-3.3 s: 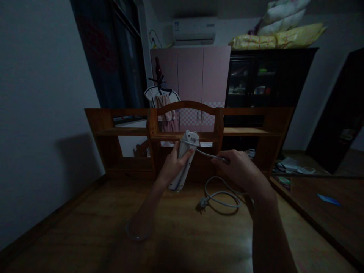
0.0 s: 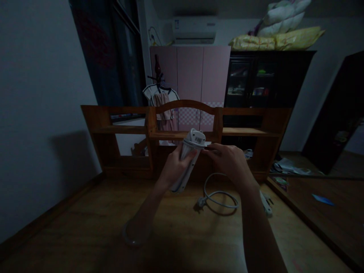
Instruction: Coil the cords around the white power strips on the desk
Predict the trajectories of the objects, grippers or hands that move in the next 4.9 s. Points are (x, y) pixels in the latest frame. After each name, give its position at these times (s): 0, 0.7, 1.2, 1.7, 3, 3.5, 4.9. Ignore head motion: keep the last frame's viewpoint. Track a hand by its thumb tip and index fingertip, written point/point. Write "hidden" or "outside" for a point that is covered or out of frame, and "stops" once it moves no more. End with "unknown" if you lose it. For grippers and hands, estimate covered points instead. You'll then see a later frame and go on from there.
white power strip with gray cord: (187, 160) (179, 149) (202, 172) (221, 200) (169, 155) (187, 167) (210, 169)
left hand: (195, 151)/(194, 147) (185, 152)/(175, 142) (208, 177)/(203, 169) (222, 222)/(220, 200) (177, 145)/(168, 140) (200, 165)/(193, 154) (219, 185)/(211, 167)
right hand: (207, 152)/(207, 148) (201, 158)/(207, 164) (204, 161)/(206, 166) (217, 157)/(218, 159) (206, 154)/(209, 160) (207, 156)/(212, 161) (215, 159)/(215, 165)

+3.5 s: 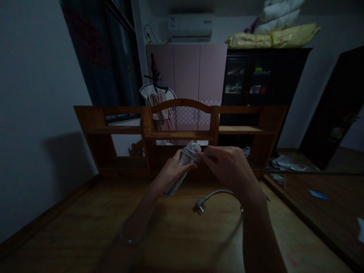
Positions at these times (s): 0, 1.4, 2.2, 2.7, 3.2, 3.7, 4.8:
white power strip with gray cord: (183, 167) (205, 168) (174, 156) (173, 156) (191, 173) (217, 203) (192, 160)
left hand: (195, 165)/(189, 154) (213, 185)/(206, 166) (180, 145)/(179, 146) (181, 145)/(178, 146) (206, 173)/(197, 162) (224, 230)/(221, 202) (202, 161)/(193, 152)
right hand: (201, 155)/(207, 160) (210, 158)/(210, 164) (212, 157)/(207, 157) (191, 159)/(190, 164) (204, 161)/(205, 166) (201, 168)/(205, 172) (205, 162)/(198, 163)

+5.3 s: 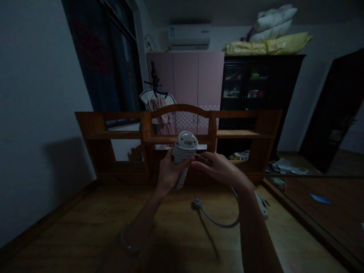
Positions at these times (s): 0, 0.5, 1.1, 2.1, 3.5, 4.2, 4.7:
white power strip with gray cord: (183, 159) (191, 155) (205, 151) (197, 154) (179, 149) (201, 203) (196, 162)
left hand: (191, 158)/(183, 151) (193, 167)/(185, 152) (207, 175)/(196, 146) (204, 169)/(191, 144) (180, 162)/(173, 142) (182, 220)/(202, 190) (193, 184)/(195, 154)
right hand: (196, 164)/(198, 164) (188, 166)/(202, 165) (207, 154)/(215, 152) (203, 150)/(210, 158) (206, 153)/(204, 152) (210, 170)/(207, 170) unknown

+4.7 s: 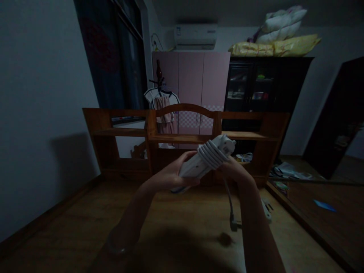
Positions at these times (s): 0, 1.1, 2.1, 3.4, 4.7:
white power strip with gray cord: (202, 162) (189, 157) (196, 166) (206, 158) (200, 154)
left hand: (199, 183)/(201, 154) (195, 161)/(192, 152) (185, 181)/(191, 156) (206, 180)/(204, 165) (203, 167)/(198, 155)

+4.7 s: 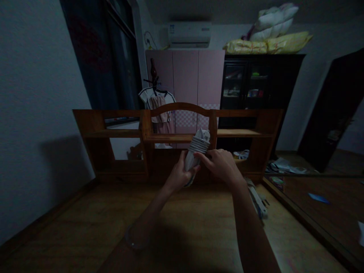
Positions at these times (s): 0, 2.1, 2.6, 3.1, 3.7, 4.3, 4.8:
white power strip with gray cord: (196, 153) (190, 157) (190, 152) (191, 151) (191, 151) (191, 151) (187, 150)
right hand: (198, 154)/(208, 162) (198, 155)/(197, 138) (189, 157)/(196, 146) (191, 153)/(197, 146) (189, 154)/(193, 140) (189, 154)/(192, 139) (190, 155)/(193, 134)

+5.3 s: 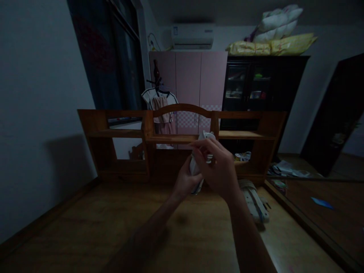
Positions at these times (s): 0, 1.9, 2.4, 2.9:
white power strip with gray cord: (200, 161) (237, 236) (232, 211) (226, 201)
left hand: (210, 170)/(203, 157) (254, 253)/(235, 222) (241, 212)/(224, 202) (233, 200)/(216, 190)
right hand: (200, 153)/(192, 148) (246, 227)/(260, 247) (245, 206)/(241, 203) (236, 189)/(230, 179)

